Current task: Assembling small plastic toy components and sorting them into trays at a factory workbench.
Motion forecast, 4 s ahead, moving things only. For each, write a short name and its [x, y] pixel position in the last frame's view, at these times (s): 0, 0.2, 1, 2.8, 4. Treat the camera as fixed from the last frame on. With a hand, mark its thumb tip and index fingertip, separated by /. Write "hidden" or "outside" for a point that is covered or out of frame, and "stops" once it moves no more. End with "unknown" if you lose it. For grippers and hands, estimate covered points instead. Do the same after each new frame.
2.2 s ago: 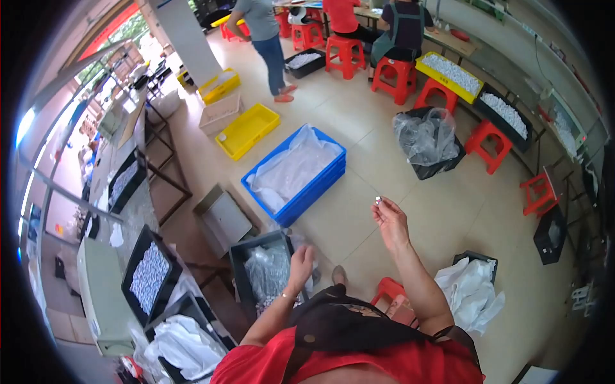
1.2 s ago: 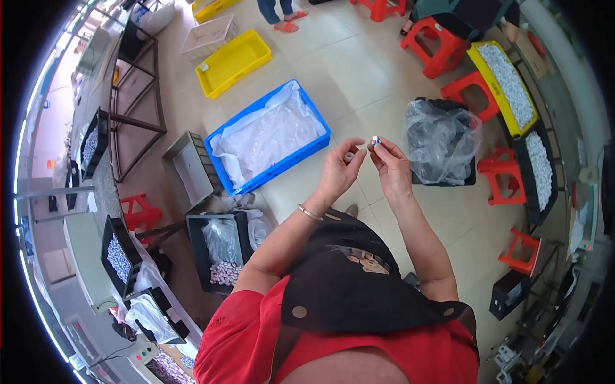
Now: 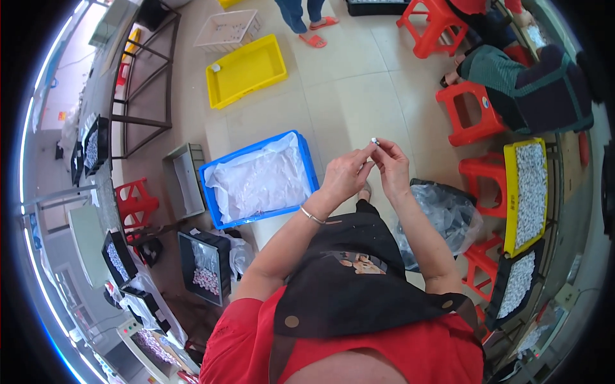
small blue and white toy figure: [375, 141] [380, 129] [366, 160] [378, 132] [247, 216]
small pink and white toy part: [368, 159] [361, 167] [338, 193] [306, 186] [258, 246]
left hand: [370, 165]/[376, 146] [377, 157]/[380, 136] [346, 191]/[345, 186] [310, 188]/[307, 181] [258, 243]/[259, 239]
right hand: [377, 149]/[376, 142] [384, 135]/[381, 129] [373, 158]/[367, 155] [378, 136]/[372, 133] [245, 210]/[243, 213]

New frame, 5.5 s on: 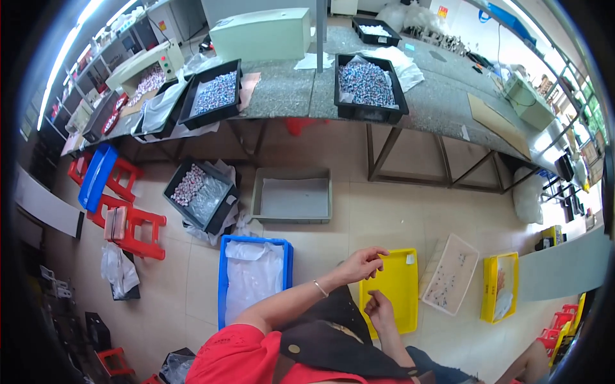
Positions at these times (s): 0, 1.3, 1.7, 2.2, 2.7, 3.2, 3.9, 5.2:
small blue and white toy figure: hidden hidden hidden [368, 90] [271, 121] hidden hidden [224, 107]
small pink and white toy part: hidden hidden hidden [321, 93] [259, 101] [203, 113] hidden hidden
left hand: [378, 260]/[383, 257] [361, 93]/[353, 78] [368, 96]/[363, 85] [332, 92]/[327, 87] [259, 149]/[262, 151] [208, 105]/[209, 103] [205, 107]/[204, 102] [204, 101]/[206, 100]
right hand: [375, 291]/[369, 292] [383, 87]/[384, 90] [376, 91]/[375, 93] [367, 90]/[364, 91] [275, 116]/[272, 120] [234, 96]/[233, 97] [230, 105]/[233, 102] [226, 105]/[224, 104]

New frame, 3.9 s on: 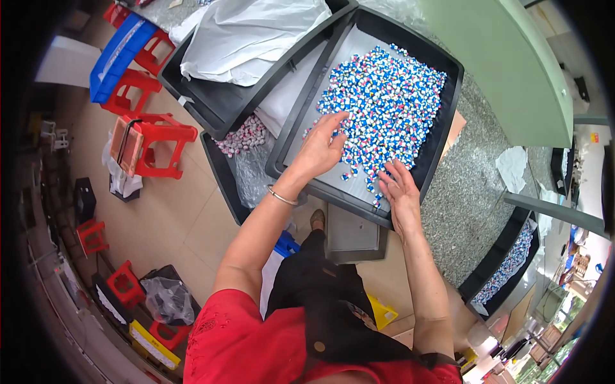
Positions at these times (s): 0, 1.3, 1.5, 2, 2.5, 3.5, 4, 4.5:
left hand: [343, 137]/[347, 116] [353, 146]/[358, 140] [345, 168]/[347, 166] [346, 178]/[350, 174] [388, 105]/[382, 90] [366, 136]/[376, 117] [378, 134]/[375, 123] [383, 127]/[385, 122]
right hand: [390, 183]/[396, 161] [387, 205]/[386, 195] [383, 203]/[382, 192] [381, 202]/[381, 196] [384, 205]/[382, 198] [380, 208]/[382, 202] stops

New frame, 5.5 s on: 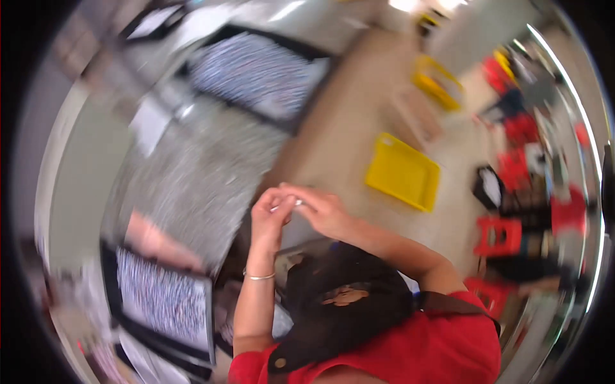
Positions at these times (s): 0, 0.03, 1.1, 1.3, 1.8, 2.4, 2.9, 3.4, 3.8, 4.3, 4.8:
small blue and white toy figure: [299, 203] [326, 198] [549, 180] [548, 182] [554, 170] [551, 148] [550, 141] [550, 140] [550, 139] [555, 127] [555, 127]
second small blue and white toy figure: [275, 208] [291, 207] [519, 187] [524, 186] [535, 174] [537, 150] [536, 140] [535, 138] [537, 135] hidden hidden
left hand: [290, 198]/[290, 197] [304, 193]/[303, 192] [520, 188]/[519, 186] [525, 189]/[524, 188] [537, 175]/[536, 174] [537, 153]/[538, 151] [537, 144]/[538, 141] [536, 144]/[537, 140] [532, 155]/[532, 153] [514, 165]/[511, 164] [514, 168]/[512, 166]
right hand: [299, 203]/[289, 188] [314, 199]/[307, 183] [520, 189]/[523, 185] [524, 189]/[526, 187] [536, 177]/[538, 174] [536, 152]/[534, 149] [536, 142]/[533, 139] [534, 141]/[532, 138] [536, 138]/[534, 137] [534, 142]/[532, 140] [518, 169]/[515, 169]

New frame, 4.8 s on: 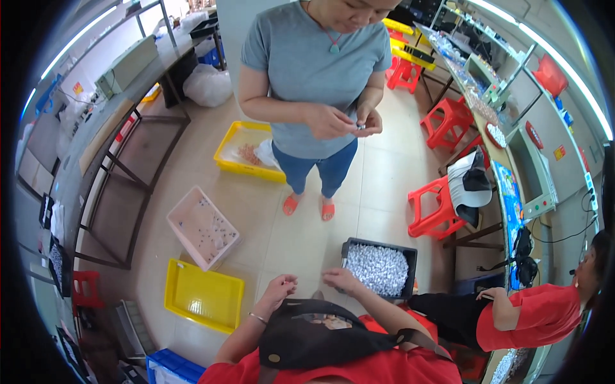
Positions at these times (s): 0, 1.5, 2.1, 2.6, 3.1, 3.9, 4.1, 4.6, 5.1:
small pink and white toy part: [287, 282] hidden hidden [259, 288] [253, 283] [255, 280] [247, 275] [229, 262] [272, 280]
left hand: [293, 284]/[296, 279] [291, 286]/[293, 282] [283, 289]/[284, 286] [264, 288]/[267, 284] [256, 281]/[259, 278] [258, 280]/[261, 277] [243, 271]/[248, 267] [231, 261]/[231, 257] [275, 281]/[276, 274]
right hand: [324, 276]/[322, 276] [317, 293]/[314, 292] [307, 299]/[305, 298] [291, 297]/[289, 296] [284, 298]/[284, 295] [284, 296]/[284, 294] [264, 284]/[261, 283] [272, 292]/[272, 294] [294, 295]/[292, 295]

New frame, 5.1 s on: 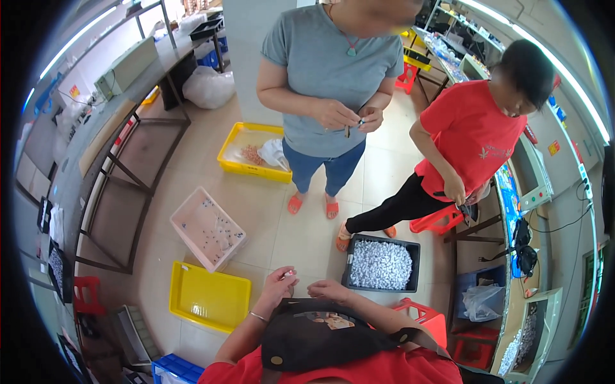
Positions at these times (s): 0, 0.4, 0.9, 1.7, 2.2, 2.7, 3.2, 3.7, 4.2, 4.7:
small pink and white toy part: [288, 274] [298, 279] [298, 281] [293, 282] [296, 273] [307, 276] [295, 289] [301, 271] [299, 278] [296, 286]
left hand: [291, 275]/[292, 268] [300, 280]/[301, 273] [300, 282]/[302, 275] [295, 281]/[297, 277] [301, 274]/[301, 269] [310, 278]/[310, 272] [299, 290]/[300, 285] [302, 272]/[303, 267] [303, 278]/[304, 272] [300, 286]/[302, 282]
right hand: [311, 288]/[307, 288] [316, 288]/[312, 290] [315, 295]/[312, 297] [347, 146]/[353, 126] [328, 270]/[327, 254] [327, 284]/[325, 265] [321, 198]/[320, 179] [326, 282]/[321, 275] [323, 288]/[318, 282] [321, 298]/[314, 292]

